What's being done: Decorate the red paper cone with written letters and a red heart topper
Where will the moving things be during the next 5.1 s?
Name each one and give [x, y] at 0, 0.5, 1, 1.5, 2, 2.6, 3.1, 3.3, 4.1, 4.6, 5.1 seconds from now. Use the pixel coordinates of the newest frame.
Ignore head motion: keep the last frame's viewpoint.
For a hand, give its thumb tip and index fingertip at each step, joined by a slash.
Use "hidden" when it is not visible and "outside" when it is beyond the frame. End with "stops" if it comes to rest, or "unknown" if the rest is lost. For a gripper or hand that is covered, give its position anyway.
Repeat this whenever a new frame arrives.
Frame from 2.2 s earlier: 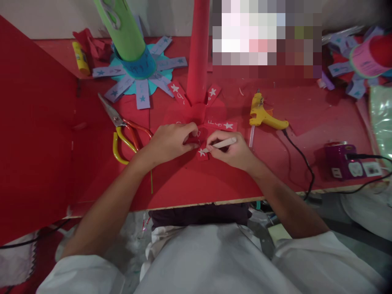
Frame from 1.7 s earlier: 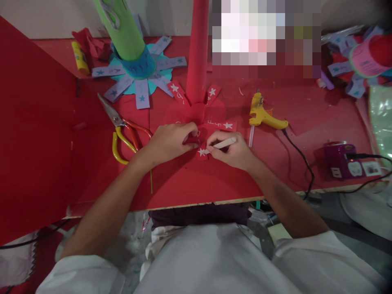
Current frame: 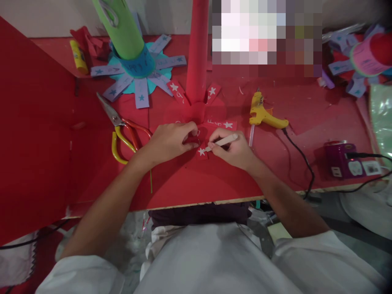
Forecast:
white marker pen: [222, 142] [224, 140] [224, 140] [227, 138] [246, 118] [219, 115] [217, 112] [219, 112] [243, 103] [239, 106] [236, 107]
left hand: [195, 144]/[193, 137] [195, 144]/[193, 136] [196, 144]/[192, 136] [195, 144]/[192, 136] [179, 108]/[174, 107] [184, 119]/[184, 102] [186, 123]/[186, 107] [187, 121]/[188, 106] [143, 75]/[144, 109] [107, 75]/[127, 113] [123, 65]/[139, 97]
right hand: [209, 144]/[212, 148] [210, 142]/[213, 145] [212, 143]/[213, 147] [214, 137]/[216, 143] [234, 113]/[226, 111] [205, 118]/[202, 110] [203, 123]/[201, 105] [204, 122]/[203, 103] [231, 102]/[223, 96] [228, 103]/[222, 102] [226, 106]/[220, 105]

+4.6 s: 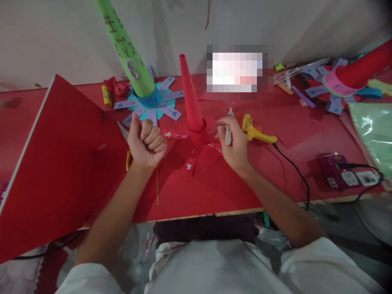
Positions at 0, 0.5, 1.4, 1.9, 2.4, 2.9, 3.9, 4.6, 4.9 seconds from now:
red paper cone with star-decorated base: [194, 113] [194, 113] [194, 113] [194, 113] [196, 119] [196, 121] [197, 120] [191, 117] [192, 118]
white marker pen: [228, 128] [227, 129] [234, 128] [229, 127] [222, 129] [225, 133] [221, 132] [235, 140] [227, 142]
left hand: [130, 112]/[143, 137] [143, 106]/[152, 125] [165, 130]/[156, 130] [179, 132]/[173, 128] [194, 140]/[191, 133] [199, 144]/[188, 138] [204, 151]/[197, 125] [202, 146]/[194, 124] [200, 145]/[194, 125]
right hand: [219, 127]/[216, 125] [218, 129]/[214, 128] [225, 127]/[220, 125] [217, 128]/[215, 124] [209, 137]/[207, 128] [209, 140]/[207, 128] [204, 141]/[206, 126] [233, 137]/[216, 130] [219, 143]/[211, 134]

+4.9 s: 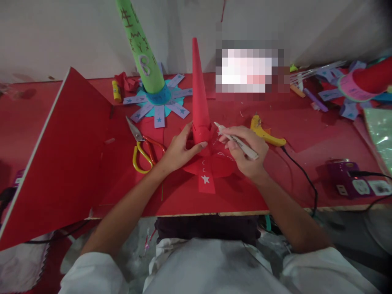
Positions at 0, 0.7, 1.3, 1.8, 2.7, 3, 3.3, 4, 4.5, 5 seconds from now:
red paper cone with star-decorated base: [201, 115] [202, 116] [202, 119] [201, 120] [210, 127] [197, 116] [203, 119] stops
white marker pen: [237, 141] [237, 148] [228, 130] [229, 129] [237, 133] [228, 132] [226, 131] [235, 149] [222, 152] [224, 152]
left hand: [208, 143]/[202, 123] [210, 145]/[202, 124] [211, 150]/[207, 127] [211, 149]/[206, 127] [212, 151]/[204, 123] [206, 142]/[192, 116] [211, 147]/[201, 124] stops
right hand: [229, 142]/[221, 132] [223, 147]/[217, 139] [215, 139]/[218, 128] [216, 138]/[219, 124] [220, 142]/[220, 127] [215, 141]/[214, 129] [211, 141]/[214, 130] [222, 146]/[215, 143] [213, 152]/[207, 144] [214, 151]/[207, 148]

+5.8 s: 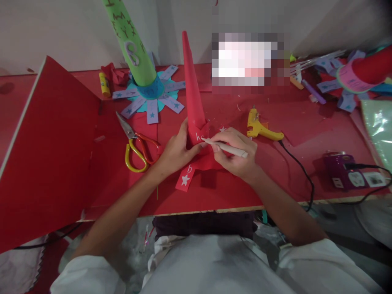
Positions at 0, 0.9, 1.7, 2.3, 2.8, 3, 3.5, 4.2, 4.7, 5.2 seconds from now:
white marker pen: [225, 147] [234, 142] [231, 143] [239, 128] [221, 128] [226, 129] [233, 151] [230, 150] [228, 153] [230, 146]
left hand: [208, 143]/[199, 121] [204, 143]/[202, 119] [205, 146]/[202, 118] [205, 146]/[203, 120] [209, 155]/[205, 121] [210, 154]/[205, 121] [208, 152]/[203, 122] stops
right hand: [213, 145]/[209, 144] [221, 140]/[217, 137] [217, 141]/[213, 141] [224, 133]/[218, 127] [202, 145]/[208, 132] [213, 138]/[211, 129] [220, 147]/[215, 144] [216, 146]/[214, 145] [214, 149]/[213, 150] [217, 142]/[217, 144]

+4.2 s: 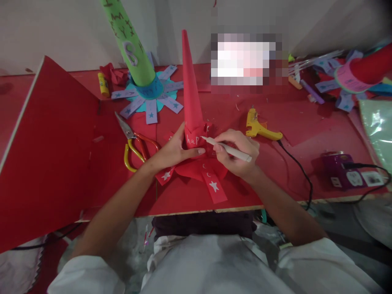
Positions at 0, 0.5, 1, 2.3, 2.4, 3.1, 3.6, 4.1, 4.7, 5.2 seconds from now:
red paper cone with star-decorated base: [193, 114] [193, 113] [192, 112] [195, 126] [196, 122] [199, 124] [186, 108] [186, 111] [188, 111] [191, 112]
white marker pen: [228, 149] [226, 152] [228, 145] [222, 129] [221, 129] [223, 128] [218, 126] [217, 132] [237, 140] [225, 148]
left hand: [207, 151]/[203, 122] [207, 151]/[203, 121] [206, 151]/[201, 122] [206, 153]/[199, 125] [205, 152]/[197, 121] [200, 145]/[198, 118] [190, 136]/[187, 113] [197, 139]/[190, 118] [203, 144]/[198, 120] [204, 146]/[200, 126]
right hand: [214, 146]/[213, 145] [212, 149]/[211, 150] [216, 142]/[215, 144] [217, 138]/[208, 131] [219, 140]/[209, 131] [216, 137]/[208, 129] [209, 138]/[205, 128] [207, 140]/[207, 137] [225, 141]/[213, 129] [212, 146]/[207, 142]

